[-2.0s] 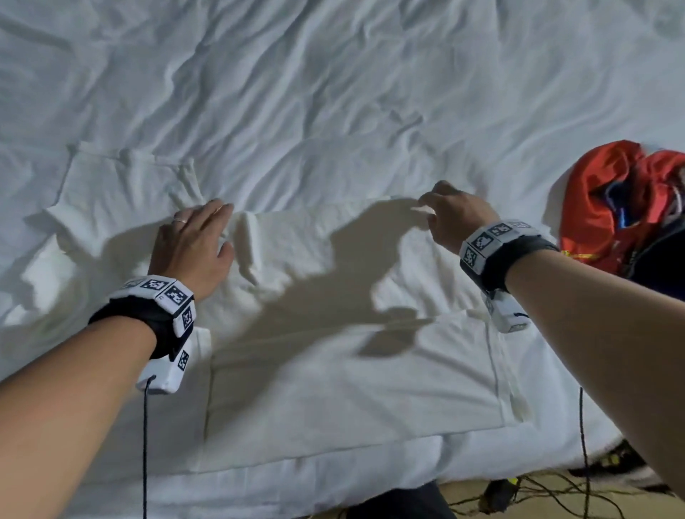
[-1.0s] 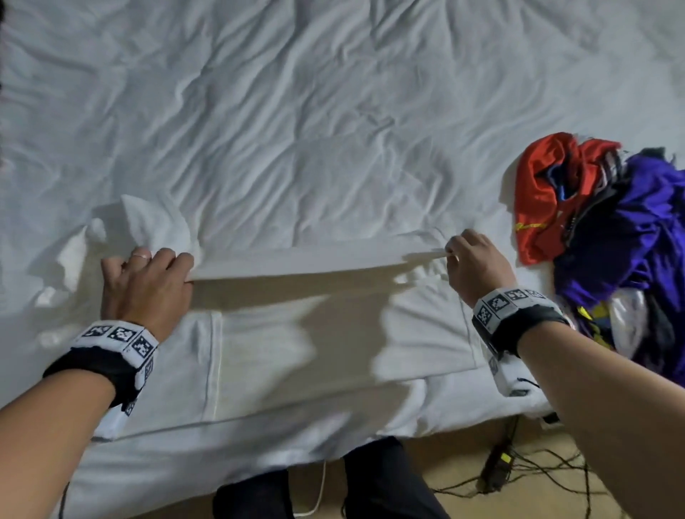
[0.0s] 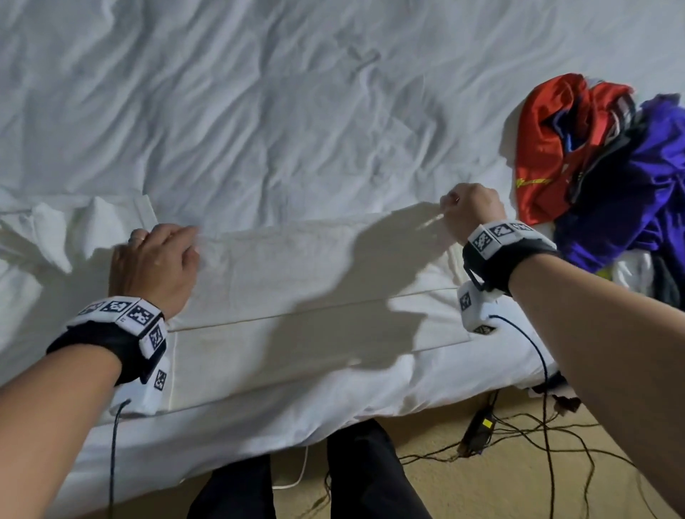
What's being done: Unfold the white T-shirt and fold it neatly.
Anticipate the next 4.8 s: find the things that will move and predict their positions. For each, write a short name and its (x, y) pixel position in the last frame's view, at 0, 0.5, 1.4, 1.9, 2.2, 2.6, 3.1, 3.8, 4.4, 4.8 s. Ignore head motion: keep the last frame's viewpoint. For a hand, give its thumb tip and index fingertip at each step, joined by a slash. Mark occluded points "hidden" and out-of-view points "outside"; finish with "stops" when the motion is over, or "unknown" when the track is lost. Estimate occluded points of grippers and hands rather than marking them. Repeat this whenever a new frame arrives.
white T-shirt with football player print: (236, 319) (240, 311) (251, 314) (235, 318) (204, 329) (147, 330) (106, 342) (152, 347) (174, 345) (154, 346)
left hand: (189, 251)/(192, 237) (187, 242)/(188, 247) (273, 321)/(232, 265) (267, 323)/(229, 268) (136, 351)/(119, 317) (2, 423)/outside outside (8, 452)/(3, 390) outside/(6, 459) outside
right hand: (448, 197)/(449, 205) (457, 193)/(453, 189) (382, 283)/(402, 235) (394, 282)/(415, 244) (246, 278)/(257, 255) (120, 250)/(159, 230) outside (127, 417)/(118, 403) (141, 418)/(144, 405) (39, 422)/(40, 393)

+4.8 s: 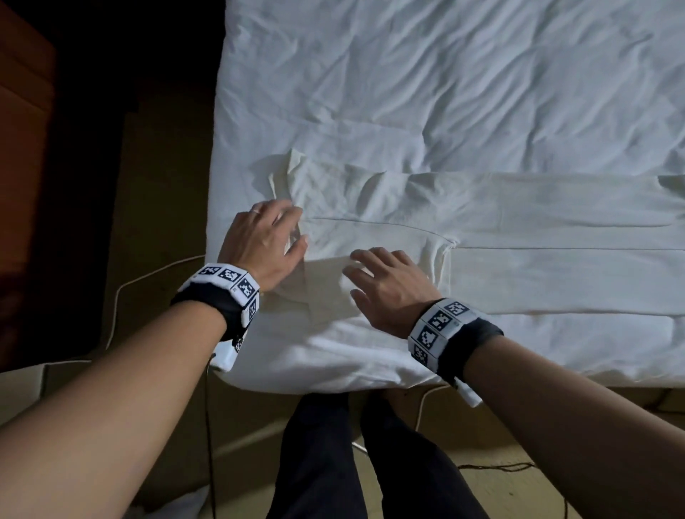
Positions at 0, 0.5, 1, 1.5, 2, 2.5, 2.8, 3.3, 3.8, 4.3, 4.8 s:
white T-shirt with football player print: (471, 246) (443, 235) (440, 228) (449, 238) (450, 250) (446, 240) (442, 244) (519, 231) (477, 243) (536, 241) (546, 230)
left hand: (303, 238)/(296, 215) (279, 173)/(287, 146) (279, 159)/(286, 140) (308, 230)/(314, 189) (319, 183)/(313, 197) (310, 167)/(301, 174) (334, 183)/(331, 154) (367, 220)/(356, 174) (628, 307)/(615, 282) outside outside
right hand: (356, 292)/(352, 271) (302, 277)/(315, 269) (303, 269)/(316, 269) (318, 307)/(332, 297) (419, 201)/(417, 208) (434, 174)/(432, 175) (423, 181)/(432, 168) (427, 250)/(432, 207) outside/(675, 199) outside/(677, 173) outside

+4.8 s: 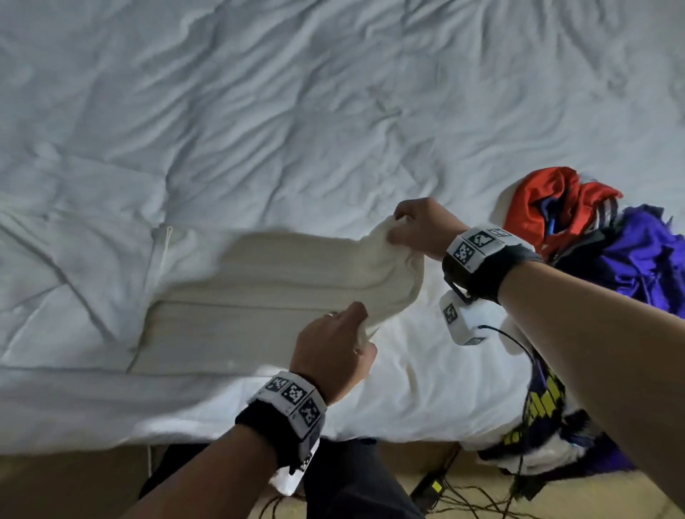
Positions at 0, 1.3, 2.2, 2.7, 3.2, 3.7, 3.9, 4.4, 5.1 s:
white T-shirt with football player print: (182, 300) (15, 289) (88, 291) (93, 292) (39, 261) outside (52, 258) (49, 308) (41, 300)
left hand: (362, 352)/(363, 330) outside (38, 345)/(43, 289) (30, 233)/(47, 200) outside outside outside outside outside
right hand: (394, 234)/(396, 235) (3, 197)/(30, 196) (144, 348)/(175, 299) (191, 243)/(180, 209) (162, 222)/(165, 215) (132, 216)/(128, 207) (151, 334)/(138, 324) (112, 290)/(132, 288) (28, 236)/(33, 226)

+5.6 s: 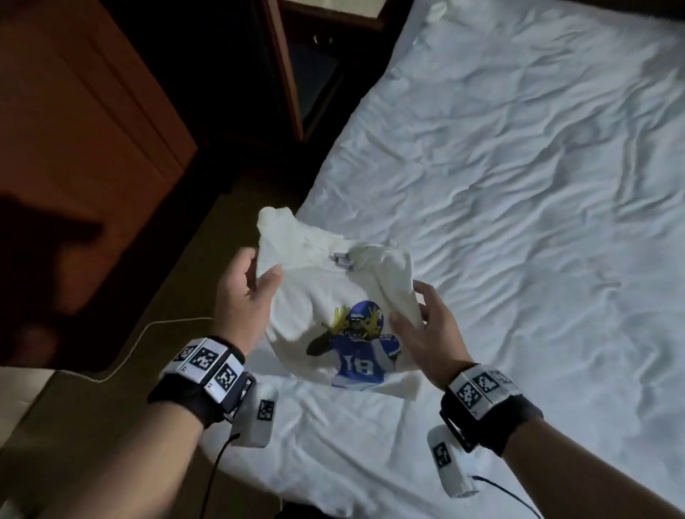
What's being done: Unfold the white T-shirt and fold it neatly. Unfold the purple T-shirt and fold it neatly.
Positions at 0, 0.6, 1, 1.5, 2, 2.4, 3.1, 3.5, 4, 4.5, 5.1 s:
white T-shirt with football player print: (342, 316) (358, 266) (351, 262) (340, 273) outside stops
left hand: (278, 266)/(273, 260) (297, 269)/(284, 268) (301, 308)/(292, 318) (275, 338)/(270, 340) (434, 329)/(432, 331) outside outside outside outside outside unknown
right hand: (394, 314)/(402, 287) (396, 300)/(413, 295) (375, 332)/(378, 337) (375, 375)/(379, 382) (557, 441)/(571, 455) outside outside outside outside unknown

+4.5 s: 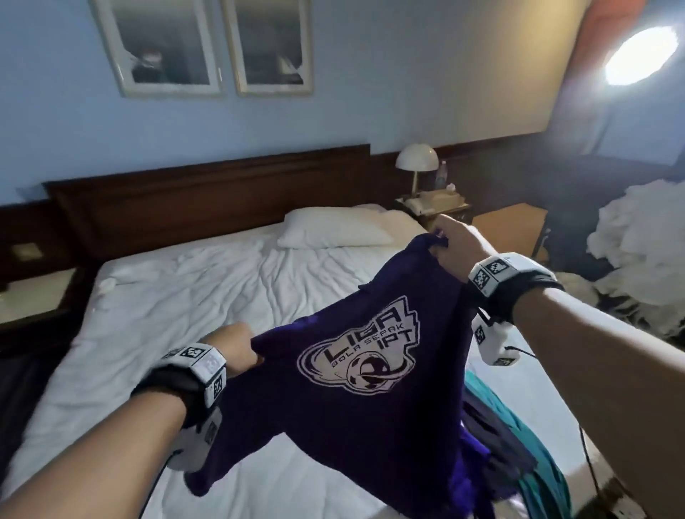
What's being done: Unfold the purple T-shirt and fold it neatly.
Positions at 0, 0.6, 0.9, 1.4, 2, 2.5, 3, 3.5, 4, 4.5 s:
purple T-shirt: (369, 407) (299, 368) (297, 350) (302, 336) (313, 321) (312, 334) (265, 330) (284, 348) (262, 314) (227, 303)
left hand: (265, 357)/(251, 354) (202, 281)/(188, 285) (179, 264)/(177, 262) (189, 262)/(181, 262) (157, 226)/(165, 233) (281, 247)/(267, 252) (197, 235)/(202, 244) (219, 244)/(231, 243) (244, 238)/(241, 238) (209, 196)/(223, 190)
right hand: (434, 248)/(432, 242) (401, 223)/(396, 220) (368, 228)/(357, 229) (367, 235)/(360, 231) (358, 193)/(345, 190) (258, 214)/(277, 213) (326, 245)/(331, 248) (306, 264)/(312, 263) (268, 201)/(260, 196) (228, 281)/(237, 272)

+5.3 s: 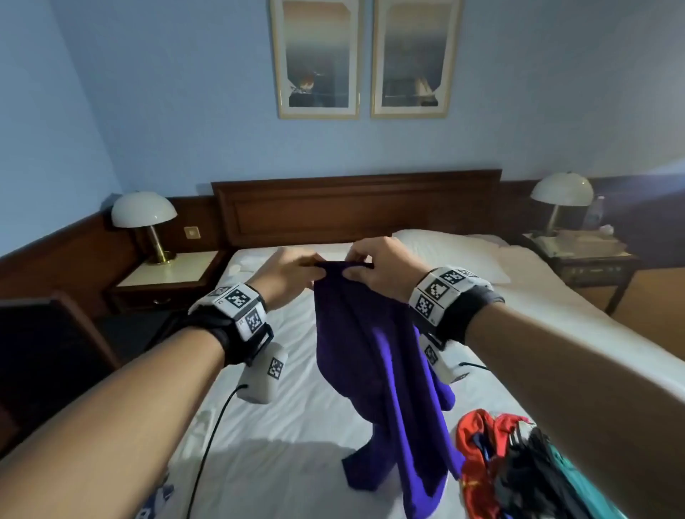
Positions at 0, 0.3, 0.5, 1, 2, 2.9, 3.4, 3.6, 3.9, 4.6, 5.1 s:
purple T-shirt: (387, 375) (357, 375) (324, 374) (334, 386) (325, 267) (329, 482) (330, 481) (331, 480) (340, 476) (330, 477) (319, 491)
left hand: (318, 273)/(326, 278) (308, 239)/(315, 250) (273, 238)/(275, 253) (234, 300)/(233, 305) (232, 210)/(243, 198) outside outside outside outside outside outside
right hand: (345, 272)/(346, 271) (402, 331)/(401, 331) (452, 347)/(441, 352) (468, 312)/(460, 317) (427, 231)/(419, 224) outside outside outside outside outside outside

